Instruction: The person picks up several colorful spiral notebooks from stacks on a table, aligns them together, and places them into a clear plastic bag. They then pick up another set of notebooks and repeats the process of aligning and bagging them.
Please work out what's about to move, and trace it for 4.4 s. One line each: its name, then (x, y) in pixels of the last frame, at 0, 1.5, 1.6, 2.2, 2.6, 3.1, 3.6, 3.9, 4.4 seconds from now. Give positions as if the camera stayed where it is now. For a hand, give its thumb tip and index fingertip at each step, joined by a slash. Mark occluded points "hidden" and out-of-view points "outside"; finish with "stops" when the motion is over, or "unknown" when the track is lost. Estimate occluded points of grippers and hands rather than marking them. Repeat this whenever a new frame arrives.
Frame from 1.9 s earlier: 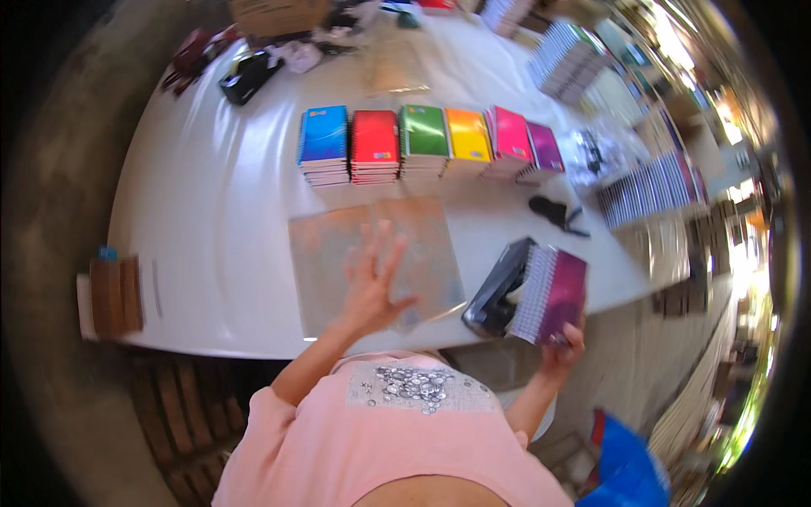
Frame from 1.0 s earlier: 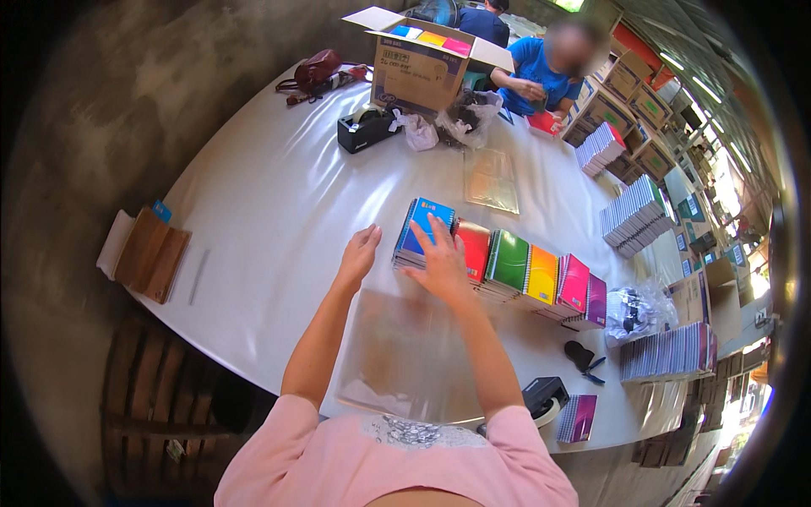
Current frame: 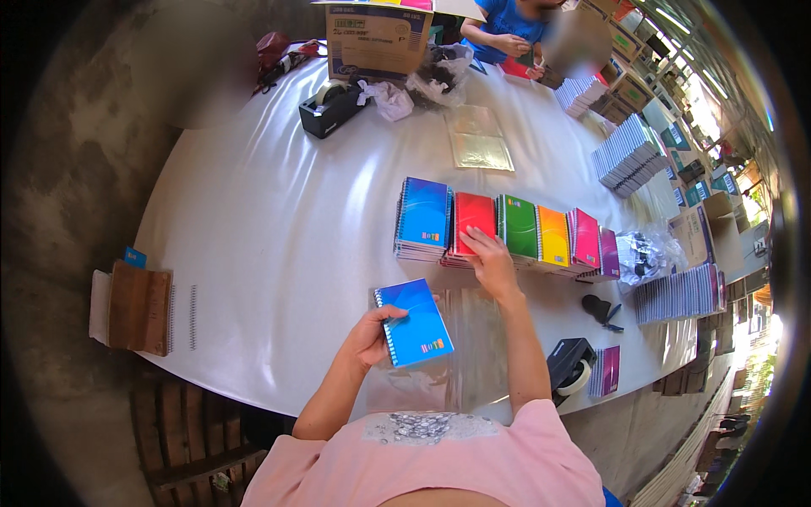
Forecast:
bundle of assorted colorful spiral notebooks: (414, 322) (490, 318) (489, 319) (508, 299) (509, 298) (516, 292) (517, 293) (514, 294) (462, 300)
left hand: (402, 310)/(422, 294) (468, 285)/(489, 294) (469, 286)/(489, 295) (484, 271)/(514, 279) (507, 298)/(518, 291) (520, 288)/(526, 283) (523, 299)/(524, 291) (516, 295)/(515, 285) (456, 310)/(466, 295)
right hand: (465, 262)/(459, 234) (541, 284)/(533, 279) (533, 288)/(521, 284) (543, 324)/(543, 306) (590, 288)/(599, 253) (567, 265)/(569, 248) (584, 279)/(597, 250) (601, 289)/(603, 276) (555, 265)/(563, 237)

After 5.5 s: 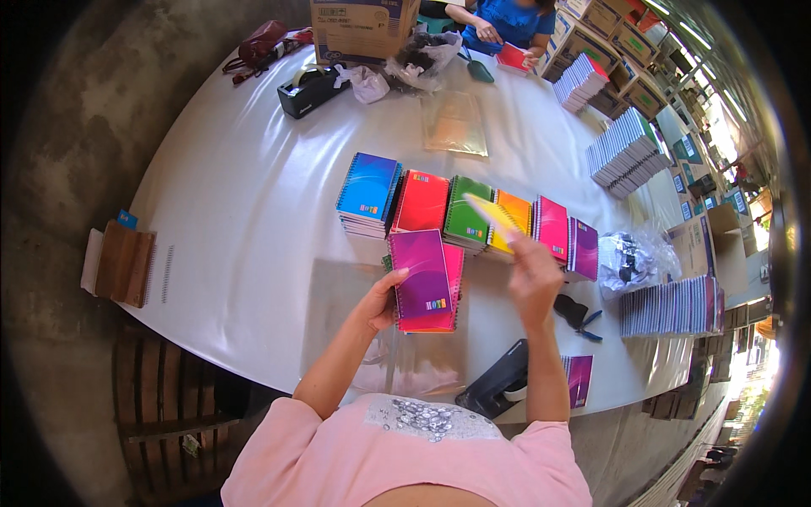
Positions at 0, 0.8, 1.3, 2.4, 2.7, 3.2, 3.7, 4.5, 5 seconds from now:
bundle of assorted colorful spiral notebooks: (423, 279) (430, 286) (425, 289) (390, 332) (394, 330) (396, 336) (401, 328) (399, 326) (395, 325)
left hand: (405, 272)/(423, 269) (397, 279)/(426, 279) (398, 285)/(425, 279) (356, 355)/(366, 293) (396, 361)/(362, 296) (404, 362)/(371, 311) (366, 340)/(344, 310) (364, 339)/(348, 312) (347, 327)/(348, 310)
right hand: (517, 252)/(514, 234) (448, 324)/(438, 314) (586, 294)/(591, 274) (383, 355)/(427, 297) (382, 359)/(417, 304) (383, 350)/(406, 314) (391, 341)/(399, 322) (386, 340)/(393, 317) (384, 338)/(388, 315)

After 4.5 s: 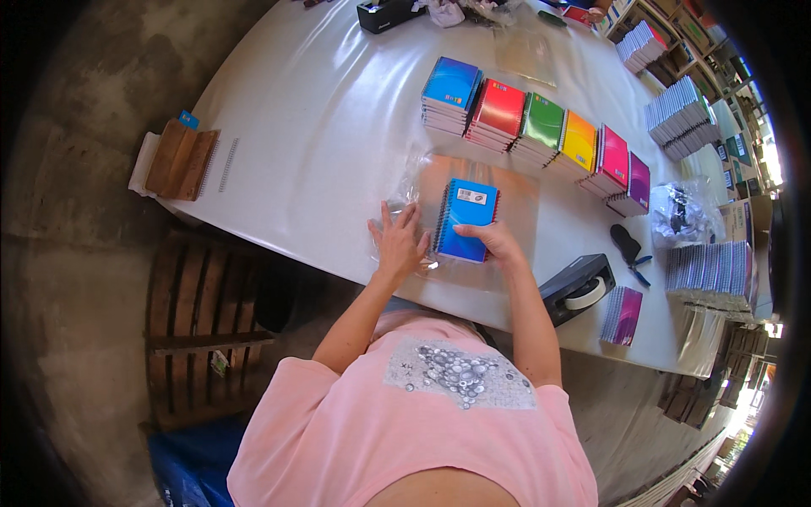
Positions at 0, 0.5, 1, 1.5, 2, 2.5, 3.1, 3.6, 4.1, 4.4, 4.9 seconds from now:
left hand: (428, 236)/(415, 208) (412, 224)/(415, 206) (398, 201)/(388, 190) (417, 197)/(409, 178) (432, 234)/(432, 178) (465, 253)/(450, 164) (445, 240)/(459, 203) (447, 240)/(460, 203) (455, 240)/(483, 207) (452, 233)/(479, 208) (452, 249)/(466, 198)
right hand: (456, 230)/(461, 214) (453, 229)/(456, 212) (454, 230)/(459, 213) (454, 230)/(459, 212) (449, 220)/(457, 214) (459, 201)/(490, 197) (489, 253)/(515, 247) (499, 239)/(517, 236) (463, 248)/(476, 215) (493, 231)/(488, 185) (471, 223)/(471, 213)

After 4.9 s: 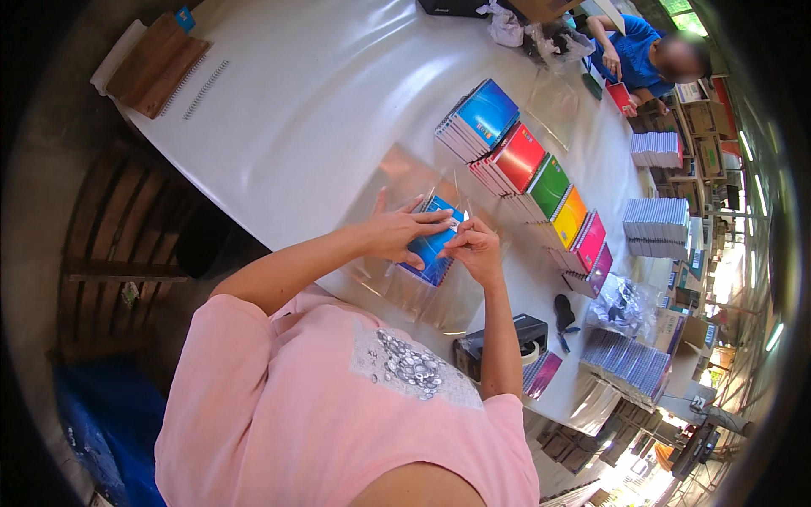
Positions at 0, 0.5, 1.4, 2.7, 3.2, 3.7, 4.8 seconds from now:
left hand: (415, 271)/(448, 226) (424, 267)/(446, 225) (415, 244)/(441, 214) (427, 257)/(434, 188) (416, 291)/(414, 204) (392, 246)/(426, 231) (436, 220)/(475, 195)
right hand: (443, 254)/(449, 245) (430, 251)/(447, 197) (495, 372)/(491, 368) (430, 249)/(467, 232) (418, 254)/(471, 236) (426, 279)/(469, 257) (440, 276)/(445, 252)

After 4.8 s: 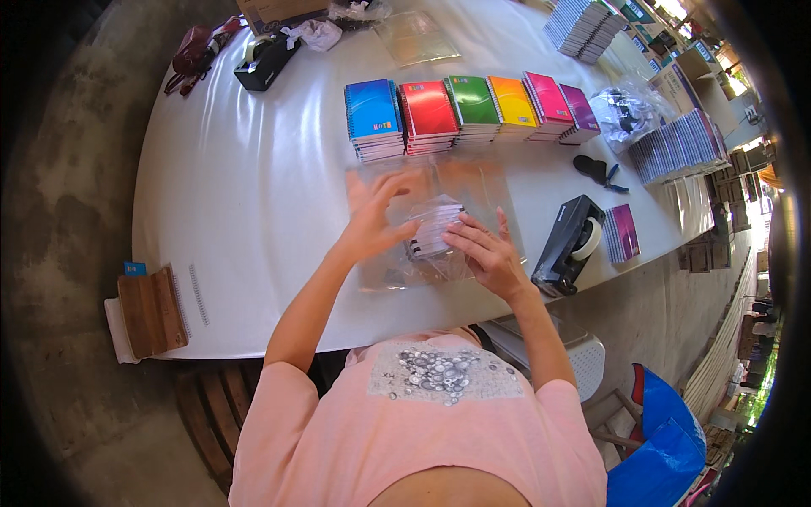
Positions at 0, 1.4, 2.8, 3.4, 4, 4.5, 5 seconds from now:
left hand: (415, 226)/(419, 181) (402, 271)/(440, 223) (423, 224)/(411, 206) (436, 247)/(435, 208) (436, 255)/(446, 236) (430, 255)/(444, 239) (435, 256)/(437, 236)
right hand: (465, 253)/(447, 237) (560, 291)/(560, 290) (441, 218)/(444, 202) (450, 227)/(448, 219) (569, 268)/(563, 275) (556, 296)/(555, 291) (444, 240)/(436, 263)

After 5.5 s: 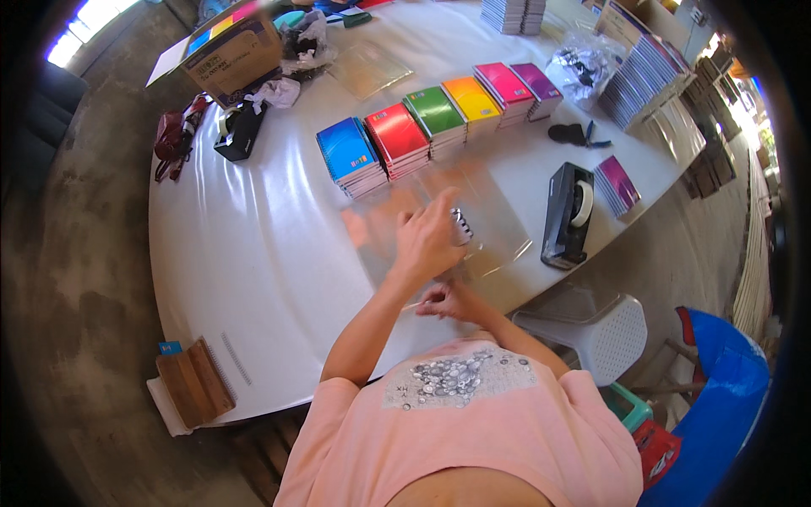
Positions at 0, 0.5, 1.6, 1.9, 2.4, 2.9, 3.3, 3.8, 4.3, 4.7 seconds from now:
bundle of assorted colorful spiral notebooks: (451, 229) (435, 232) (435, 236) (438, 233) (438, 232) (439, 237) (437, 236) (430, 237) (427, 244) (439, 235)
clear plastic wrapping sheet: (452, 233) (436, 233) (437, 246) (440, 241) (439, 241) (441, 244) (439, 242) (434, 240) (432, 247) (440, 234)
left hand: (459, 248)/(444, 204) (429, 269)/(395, 232) (406, 274)/(440, 234) (401, 274)/(445, 238) (393, 270)/(443, 236) (397, 273)/(451, 235) (404, 289)/(442, 238) (430, 269)/(430, 244) (441, 269)/(426, 235) (440, 255)/(429, 214)
right hand: (423, 307)/(427, 302) (453, 257)/(457, 202) (517, 200)/(519, 182) (581, 240)/(586, 243) (574, 266)/(575, 265) (447, 217)/(437, 158) (464, 248)/(438, 230) (450, 252)/(437, 237) (451, 239)/(444, 237) (458, 230)/(445, 221)

